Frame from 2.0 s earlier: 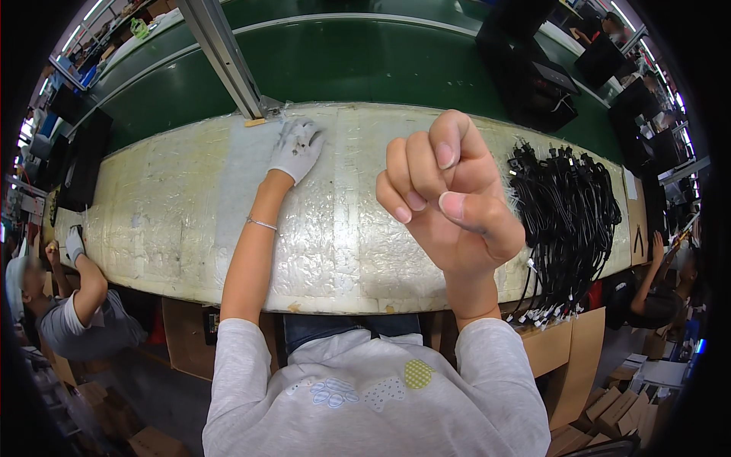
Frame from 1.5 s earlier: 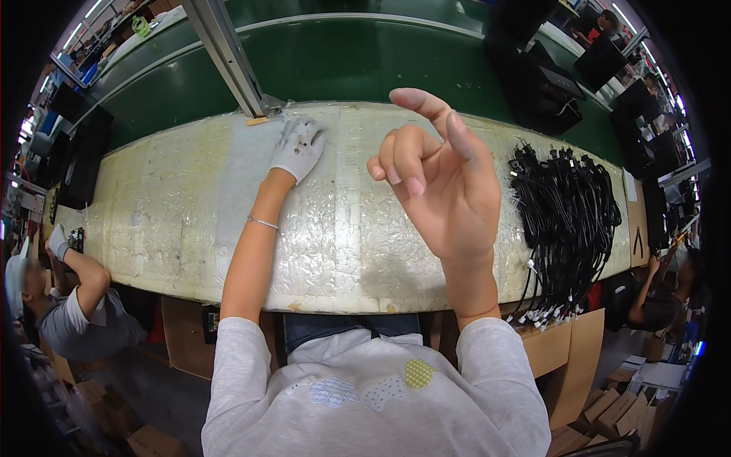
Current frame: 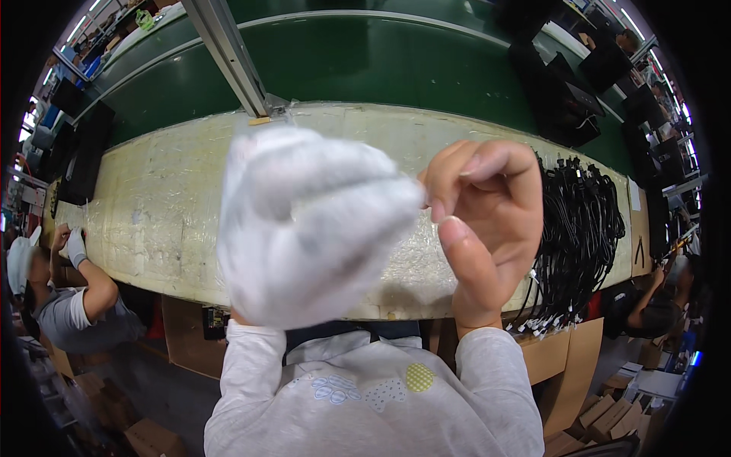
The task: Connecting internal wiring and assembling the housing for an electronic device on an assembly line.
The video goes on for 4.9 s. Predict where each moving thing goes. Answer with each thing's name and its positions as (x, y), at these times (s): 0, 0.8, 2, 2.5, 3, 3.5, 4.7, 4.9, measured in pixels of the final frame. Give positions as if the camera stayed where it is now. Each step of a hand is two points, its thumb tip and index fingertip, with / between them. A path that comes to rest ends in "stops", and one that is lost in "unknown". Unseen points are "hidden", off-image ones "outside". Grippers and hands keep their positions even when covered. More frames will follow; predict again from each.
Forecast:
left hand: (366, 190)/(390, 173) (391, 224)/(406, 191) (392, 203)/(398, 183) (386, 193)/(376, 188) (370, 207)/(363, 189) (350, 191)/(327, 186) (368, 171)/(366, 156) (345, 163)/(340, 157)
right hand: (438, 229)/(465, 161) (411, 226)/(450, 176) (407, 218)/(440, 169) (405, 216)/(436, 171) (405, 215)/(440, 172) (399, 215)/(428, 174) (393, 195)/(412, 154) (390, 190)/(418, 138)

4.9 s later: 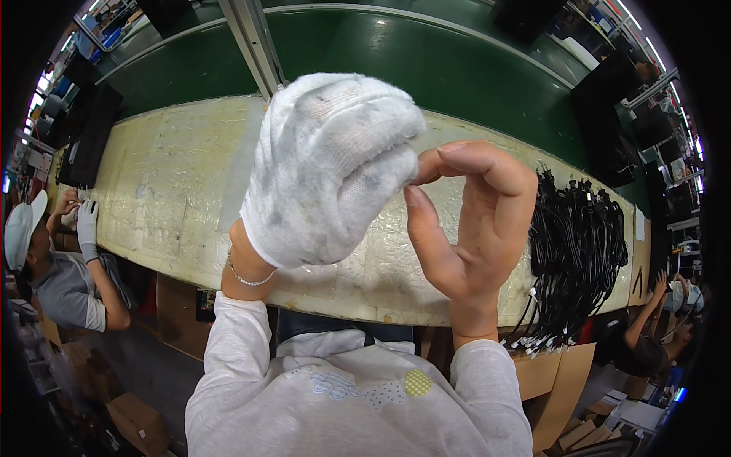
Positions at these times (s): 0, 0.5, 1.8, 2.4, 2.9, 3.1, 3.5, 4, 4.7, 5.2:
left hand: (366, 163)/(364, 157) (399, 179)/(404, 148) (379, 153)/(396, 141) (196, 79)/(186, 64) (150, 102)/(160, 67) (61, 200)/(96, 92) (196, 68)/(221, 46) (355, 114)/(346, 80) (345, 73)/(419, 107) (296, 43)/(427, 84)
right hand: (410, 196)/(449, 149) (414, 194)/(457, 149) (414, 169)/(447, 116) (456, 214)/(465, 127) (487, 210)/(485, 160) (499, 199)/(492, 154) (500, 210)/(497, 153) (508, 171)/(491, 134) (480, 170)/(473, 124) (504, 159)/(492, 121)

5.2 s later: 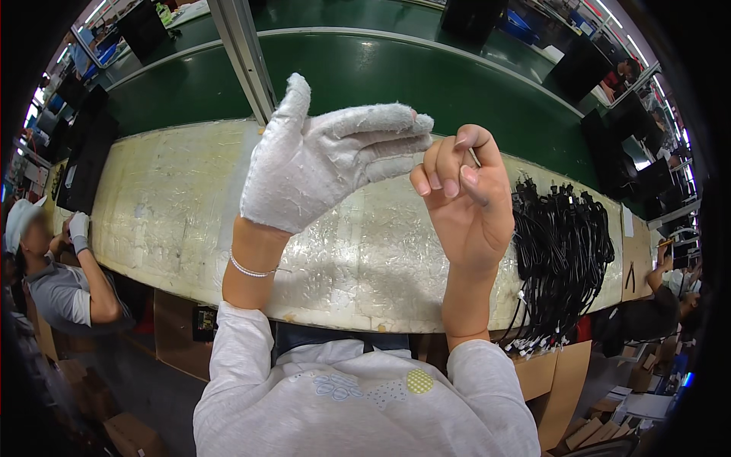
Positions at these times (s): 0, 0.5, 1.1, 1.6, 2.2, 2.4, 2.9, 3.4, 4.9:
left hand: (288, 77)/(403, 109) (310, 77)/(384, 87) (359, 147)/(346, 122) (359, 178)/(351, 151) (359, 189)/(353, 158) (361, 180)/(356, 150) (363, 174)/(365, 152) (347, 167)/(349, 147) (341, 166)/(339, 147)
right hand: (472, 171)/(460, 138) (485, 175)/(467, 144) (370, 148)/(375, 125) (364, 151)/(375, 129) (379, 160)/(390, 140) (378, 160)/(382, 138) (379, 158)/(383, 137) (355, 150)/(360, 128) (371, 222)/(352, 152)

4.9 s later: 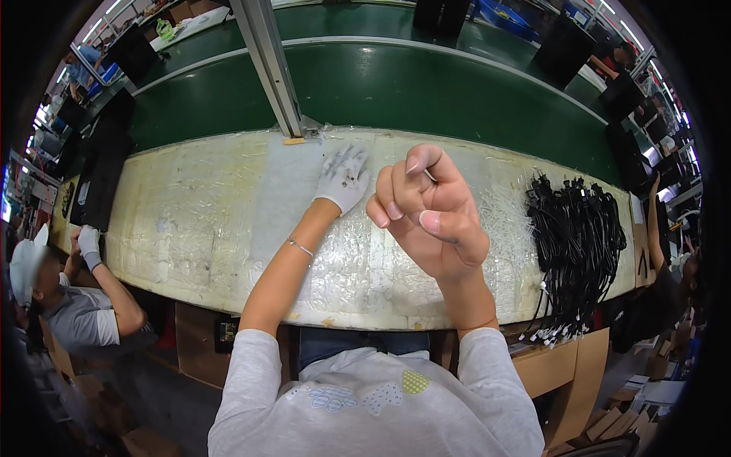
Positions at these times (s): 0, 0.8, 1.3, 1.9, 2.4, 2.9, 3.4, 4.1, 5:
black plastic device housing: (103, 171) (103, 171) (103, 171) (103, 171) (103, 171) (103, 171) (103, 171) (161, 198) (362, 226)
left hand: (367, 173)/(363, 154) (365, 172)/(362, 153) (365, 172)/(362, 153) (365, 170)/(362, 153) (366, 201)/(373, 172) (373, 206)/(388, 182) (369, 170)/(366, 154) (151, 219)/(117, 207) (319, 211)/(293, 190)
right hand: (431, 222)/(411, 160) (449, 241)/(453, 197) (468, 233)/(471, 205) (466, 228)/(463, 200) (421, 229)/(420, 194) (428, 219)/(423, 183) (479, 189)/(487, 162) (258, 215)/(255, 174) (406, 313)/(403, 299)

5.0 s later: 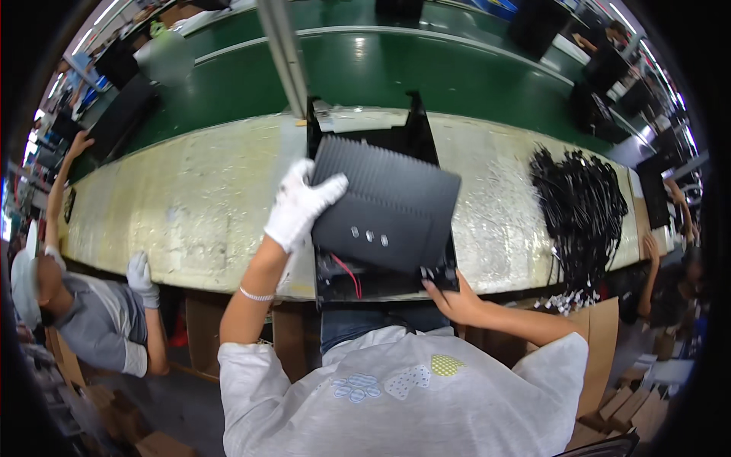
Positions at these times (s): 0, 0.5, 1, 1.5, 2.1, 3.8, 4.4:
black plastic device housing: (377, 200) (420, 179) stops
black cover panel with circuit board: (383, 208) (409, 124) (403, 277) (416, 270) stops
bundled black power cord: hidden hidden hidden (599, 182) (404, 130) (464, 129) (460, 147)
left hand: (339, 181)/(310, 166) (365, 93)/(347, 83) (361, 325)/(360, 293) (478, 249)/(492, 209) (336, 74)/(380, 83) unknown
right hand: (425, 283)/(421, 270) (463, 145)/(466, 110) (571, 207)/(583, 199) (592, 196)/(612, 191) (470, 242)/(458, 249) (449, 247)/(447, 245) (450, 257)/(447, 252)

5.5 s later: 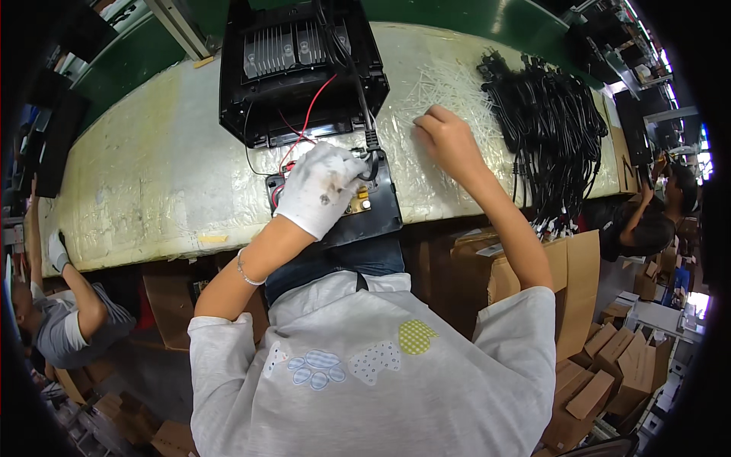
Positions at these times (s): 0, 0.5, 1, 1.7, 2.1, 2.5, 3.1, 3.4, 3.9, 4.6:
white zip tie: hidden (404, 121) (372, 134) (353, 135) (369, 133) (361, 134) (364, 132) (359, 133) (362, 130) (371, 129)
left hand: (360, 179)/(358, 166) (374, 172)/(360, 166) (357, 120)/(347, 118) (348, 143)/(345, 140) (345, 130)/(336, 130) (347, 126)/(341, 116) (348, 120)/(347, 121) (342, 135)/(344, 131) (342, 155)/(360, 133) (347, 152)/(368, 122)
right hand: (421, 129)/(421, 122) (407, 125)/(408, 120) (381, 123)/(377, 125) (371, 147)/(367, 139) (377, 137)/(375, 128) (372, 138)/(367, 128) (372, 134)/(371, 126) (368, 136)/(373, 128) (374, 139)/(369, 129) (378, 139)/(378, 130)

